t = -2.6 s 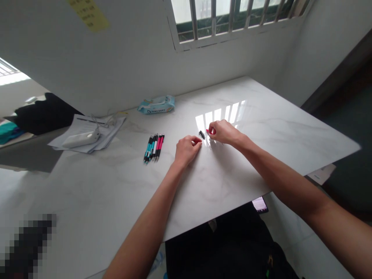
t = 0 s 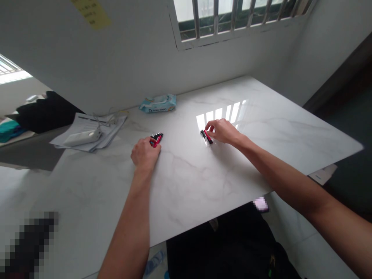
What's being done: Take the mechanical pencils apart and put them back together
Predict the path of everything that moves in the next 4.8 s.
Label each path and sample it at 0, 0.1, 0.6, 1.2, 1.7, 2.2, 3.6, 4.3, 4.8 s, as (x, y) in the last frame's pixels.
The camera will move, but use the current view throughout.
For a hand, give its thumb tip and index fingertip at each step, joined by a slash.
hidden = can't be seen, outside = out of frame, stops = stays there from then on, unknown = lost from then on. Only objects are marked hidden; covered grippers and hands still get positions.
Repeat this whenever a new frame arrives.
red mechanical pencil with black ends: (158, 140) (157, 140) (162, 134) (191, 138) (189, 139) (192, 143) (191, 141) (188, 142) (185, 140)
left hand: (158, 145)/(156, 143) (156, 146)/(154, 144) (162, 139)/(163, 137) (190, 139)/(188, 131) (188, 135)/(188, 134) (191, 143)/(197, 142) (191, 139)/(195, 144) (190, 140)/(194, 145) (188, 142)/(192, 142)
right hand: (210, 132)/(206, 132) (210, 132)/(206, 132) (205, 128)/(204, 129) (193, 144)/(195, 147) (190, 147)/(193, 147) (191, 130)/(209, 136) (195, 137)/(195, 133) (210, 112)/(213, 110) (236, 116)/(231, 112)

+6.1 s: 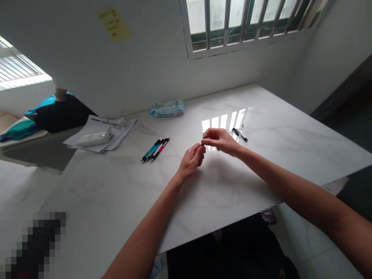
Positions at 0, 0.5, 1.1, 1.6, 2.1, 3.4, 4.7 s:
red mechanical pencil with black ends: (201, 147) (202, 148) (202, 148) (204, 152) (204, 152) (204, 156) (203, 155)
black pencil grip sleeve: hidden hidden hidden hidden (204, 137) (252, 114) (246, 128)
left hand: (206, 146)/(203, 154) (206, 145)/(206, 152) (205, 145)/(205, 152) (208, 147)/(209, 154) (209, 147)/(208, 152) (210, 148)/(211, 148) (208, 148)/(209, 148)
right hand: (201, 144)/(205, 141) (201, 146)/(197, 133) (201, 145)/(197, 135) (203, 146)/(198, 136) (202, 145)/(199, 133) (251, 116)/(248, 111) (246, 123)/(244, 121)

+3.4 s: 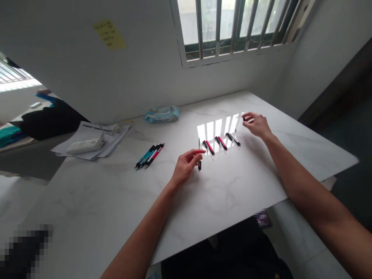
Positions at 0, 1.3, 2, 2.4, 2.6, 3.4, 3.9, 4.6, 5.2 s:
red mechanical pencil with black ends: (199, 161) (199, 161) (199, 161) (184, 153) (192, 144) hidden hidden hidden hidden
black pencil grip sleeve: (245, 119) (240, 132) stops
thin pencil lead tube: (199, 145) (198, 144) (201, 146) (213, 138) (211, 151) hidden hidden (246, 138) (247, 137)
left hand: (204, 154)/(206, 153) (203, 153)/(204, 153) (205, 156)/(205, 157) (199, 147)/(198, 147) (210, 138)/(207, 137) (236, 132)/(237, 132) (236, 129)/(235, 127) (231, 126)/(235, 122) (235, 127)/(236, 118)
right hand: (244, 122)/(241, 117) (239, 128)/(238, 127) (200, 151)/(200, 153) (210, 138)/(212, 140) (207, 148)/(208, 149) (245, 132)/(243, 133) (248, 133)/(243, 133) stops

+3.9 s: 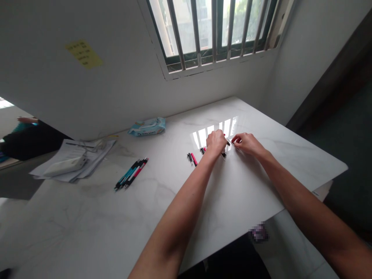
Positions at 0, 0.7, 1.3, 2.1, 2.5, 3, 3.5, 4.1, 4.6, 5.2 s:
red mechanical pencil with black ends: hidden hidden hidden (182, 157) (191, 154) (197, 152) (223, 126) (237, 137) (237, 139) (235, 142)
left hand: (223, 139)/(222, 137) (218, 137)/(222, 131) (221, 137)/(223, 128) (179, 152)/(176, 153) (188, 156)/(185, 156) (196, 158)/(192, 159) (196, 163)/(190, 163) (196, 163)/(191, 163) stops
right hand: (236, 143)/(232, 143) (236, 145)/(229, 144) (235, 144)/(231, 144) (189, 164)/(189, 156) (197, 151)/(198, 146) (199, 143)/(199, 142) (227, 130)/(229, 128) (239, 141)/(241, 139) (237, 140)/(237, 139) (234, 142)/(234, 142)

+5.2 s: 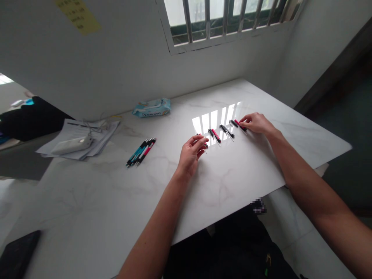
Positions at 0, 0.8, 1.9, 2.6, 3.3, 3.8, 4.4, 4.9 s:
left hand: (209, 138)/(203, 140) (210, 138)/(204, 141) (209, 137)/(204, 138) (212, 137)/(208, 139) (202, 134)/(200, 135) (203, 137)/(201, 136) (203, 138)/(202, 137) (158, 143)/(160, 140)
right hand: (240, 124)/(240, 124) (232, 121)/(234, 113) (231, 118)/(230, 113) (209, 140)/(208, 138) (240, 115)/(240, 114) (235, 124)/(234, 123) (235, 126)/(233, 125) (235, 120)/(234, 121)

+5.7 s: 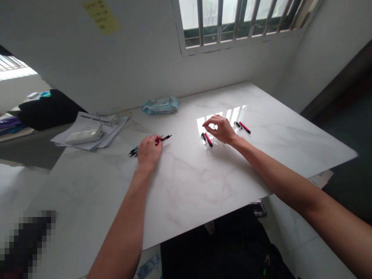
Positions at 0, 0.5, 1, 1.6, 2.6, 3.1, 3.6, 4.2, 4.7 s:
red mechanical pencil with black ends: (160, 140) (178, 135) (183, 140) (189, 144) (191, 145) (194, 144) stops
left hand: (161, 143)/(163, 141) (178, 133)/(166, 133) (184, 140)/(182, 138) (193, 144)/(192, 142) (195, 145)/(194, 146) (196, 144)/(192, 154) (197, 145)/(194, 154) (198, 141)/(193, 154) (196, 140)/(191, 152)
right hand: (205, 126)/(203, 129) (191, 141)/(192, 142) (194, 132)/(203, 145) (193, 135)/(207, 140) (195, 135)/(208, 142) (193, 134)/(205, 143) (193, 134)/(205, 143) (193, 136)/(206, 142) (195, 140)/(195, 140)

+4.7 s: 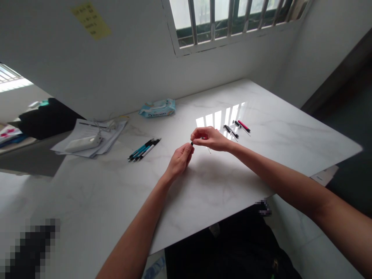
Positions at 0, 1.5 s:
red mechanical pencil with black ends: (191, 146) (173, 138)
left hand: (193, 142)/(190, 154) (176, 137)/(179, 138)

